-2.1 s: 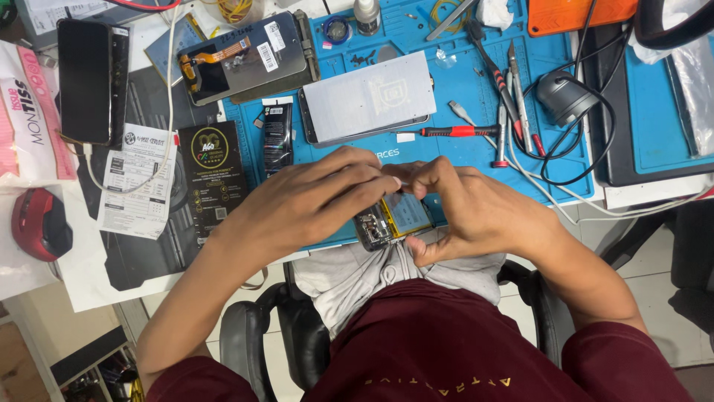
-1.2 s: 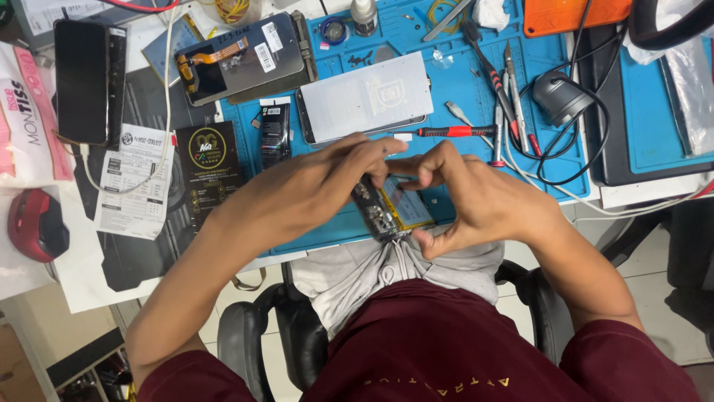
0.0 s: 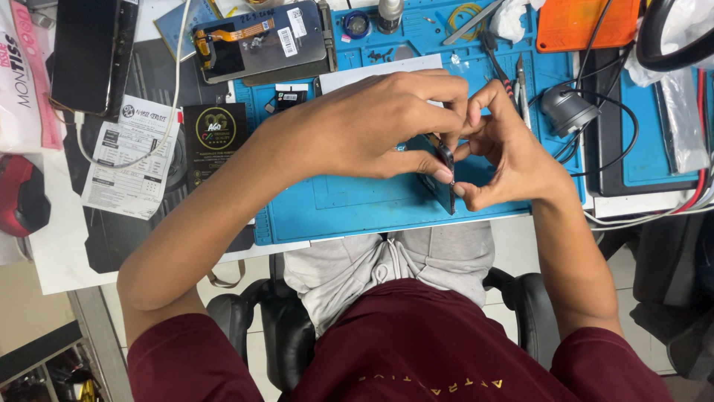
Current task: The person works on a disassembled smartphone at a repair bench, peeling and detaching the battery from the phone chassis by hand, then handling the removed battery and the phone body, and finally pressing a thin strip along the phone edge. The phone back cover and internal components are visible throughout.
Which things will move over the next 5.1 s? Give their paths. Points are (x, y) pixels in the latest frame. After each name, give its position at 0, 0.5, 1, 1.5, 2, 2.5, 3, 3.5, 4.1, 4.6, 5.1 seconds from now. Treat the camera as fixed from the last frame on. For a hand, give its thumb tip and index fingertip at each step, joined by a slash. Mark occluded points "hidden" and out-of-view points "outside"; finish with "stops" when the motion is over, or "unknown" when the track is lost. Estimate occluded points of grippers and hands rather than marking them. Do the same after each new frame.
open smartphone body with yellow-edged battery: (440, 174) (439, 167) (415, 180) (370, 195) (379, 187) stops
translucent white plastic sheet with logo: (382, 73) (382, 73) (382, 73) (382, 73) (382, 73) (382, 73) (388, 92) (358, 44) (199, 158) (212, 157) (213, 158)
phone midframe with black cover plates: (379, 105) (379, 105) (379, 105) (379, 105) (379, 105) (379, 105) (379, 105) (379, 105) (380, 100) (381, 100) (368, 96)
left hand: (442, 183)/(445, 145) (446, 180)/(443, 147) (396, 192)/(390, 162) (349, 230)/(346, 151) (360, 224)/(349, 163) (359, 169)/(348, 112) (365, 117)/(371, 47) (321, 44)/(325, 17) (175, 165)/(167, 134) (212, 161)/(175, 131) (319, 148)/(270, 79)
right hand: (455, 188)/(473, 125) (447, 210)/(427, 125) (430, 207)/(417, 112) (398, 224)/(397, 142) (399, 221)/(402, 144) (394, 221)/(393, 144) (483, 81)/(500, 36) (494, 33)/(500, 12) (436, 71)/(428, 64) (425, 69)/(423, 63) (443, 54)/(442, 58)

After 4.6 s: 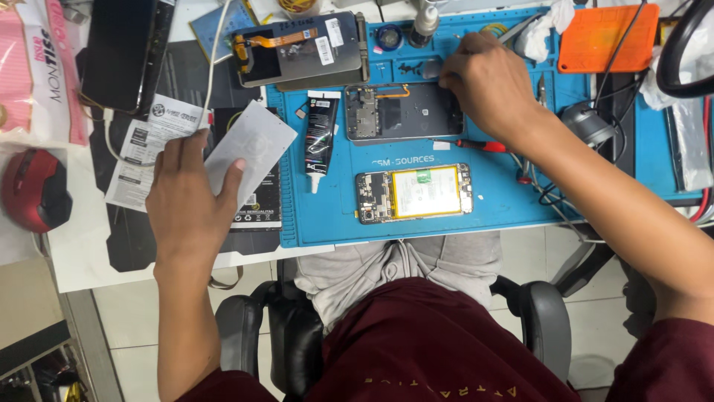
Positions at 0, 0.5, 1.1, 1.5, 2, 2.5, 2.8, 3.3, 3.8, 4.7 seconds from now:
phone midframe with black cover plates: (405, 111) (406, 107) (421, 196) (411, 201) (408, 201) (412, 199) (411, 199) (410, 201) (411, 199) (413, 191)
left hand: (240, 164)/(206, 132) (354, 155)/(312, 87) (372, 210)/(376, 199) (359, 235)/(349, 231) (392, 243)/(374, 230) (393, 243)/(378, 227) (393, 243)/(378, 229) (392, 243)/(378, 234) (393, 243)/(381, 233) (395, 242)/(387, 221)
right hand: (447, 83)/(447, 77) (476, 71)/(476, 75) (459, 237)/(439, 175) (442, 225)/(440, 175) (435, 226)/(437, 173) (438, 228)/(442, 167) (440, 228)/(444, 167) (441, 230)/(445, 165) (441, 231)/(449, 164) (437, 227)/(447, 147)

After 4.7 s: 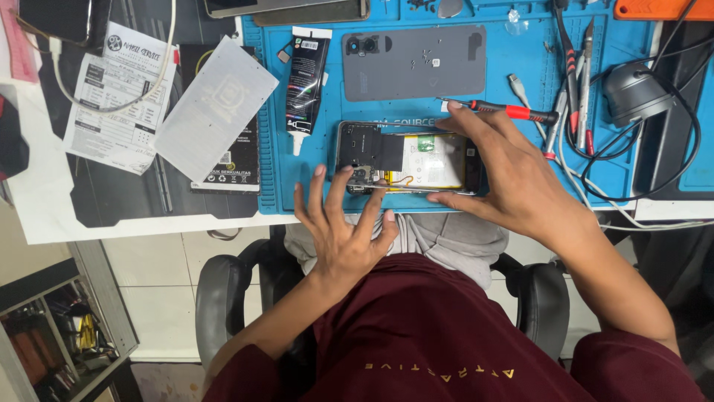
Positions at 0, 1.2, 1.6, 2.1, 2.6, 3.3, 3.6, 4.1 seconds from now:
open smartphone body with yellow-edged battery: (411, 163) (410, 163) (409, 162) (415, 152) (422, 126) (412, 125) (406, 124) (407, 122)
phone midframe with black cover plates: (411, 157) (412, 163) (412, 164) (417, 154) (423, 128) (412, 129) stops
left hand: (388, 212)/(381, 188) (357, 206)/(359, 148) (356, 200)/(353, 156) (360, 186)/(351, 148) (355, 137)/(354, 116) (372, 142)/(365, 126) (389, 141)/(382, 123) (387, 141)/(383, 126)
right hand: (435, 200)/(455, 107) (447, 207)/(461, 116) (452, 207)/(457, 148) (482, 171)/(480, 150) (495, 131)/(505, 117) (427, 146)/(435, 120) (424, 144)/(431, 122) (424, 143)/(428, 121)

